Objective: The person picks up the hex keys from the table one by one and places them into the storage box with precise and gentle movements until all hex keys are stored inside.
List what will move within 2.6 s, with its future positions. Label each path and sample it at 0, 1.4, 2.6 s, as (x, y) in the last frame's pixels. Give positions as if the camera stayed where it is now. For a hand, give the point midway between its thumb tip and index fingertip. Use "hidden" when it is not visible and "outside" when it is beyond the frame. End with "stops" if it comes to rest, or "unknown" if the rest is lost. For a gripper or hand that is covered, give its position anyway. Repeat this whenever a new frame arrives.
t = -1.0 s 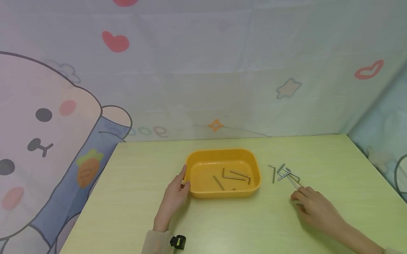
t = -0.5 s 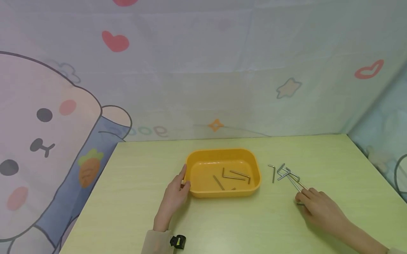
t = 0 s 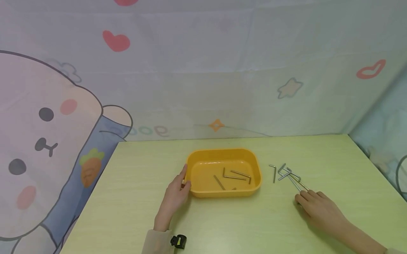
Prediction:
right hand: (291, 198) (290, 196) (274, 184)

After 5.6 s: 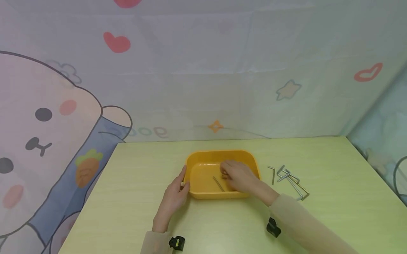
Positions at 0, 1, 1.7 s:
right hand: (223, 171) (226, 171) (232, 168)

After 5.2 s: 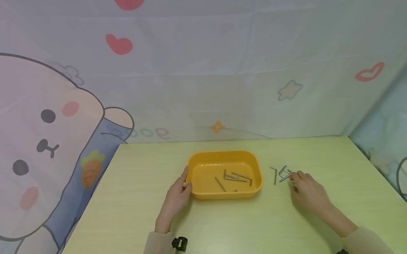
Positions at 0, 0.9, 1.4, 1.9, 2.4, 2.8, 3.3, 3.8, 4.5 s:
long silver hex key: (290, 180) (292, 182) (292, 181) (291, 181) (290, 181) (288, 179) (280, 173) (274, 167) (260, 162)
right hand: (286, 180) (287, 180) (289, 182) (289, 184) (288, 182) (285, 179) (280, 174) (271, 168) (256, 161)

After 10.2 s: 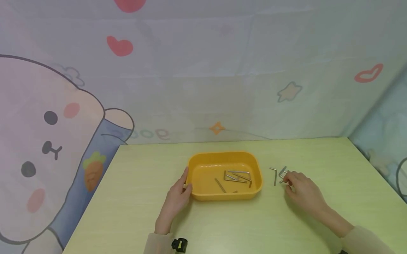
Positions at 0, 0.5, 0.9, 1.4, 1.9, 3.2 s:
long dark hex key: hidden (294, 182) (296, 182) (296, 182) (294, 181) (286, 179)
right hand: (280, 182) (288, 180) (290, 181) (291, 182) (290, 180) (283, 178)

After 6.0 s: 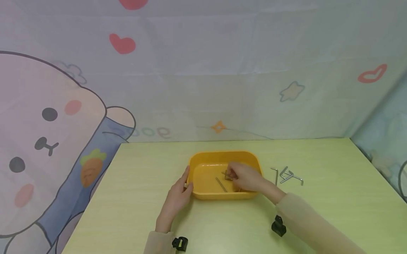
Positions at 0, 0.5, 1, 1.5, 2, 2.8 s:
right hand: (229, 174) (224, 175) (223, 173) (222, 171) (230, 171) (242, 181)

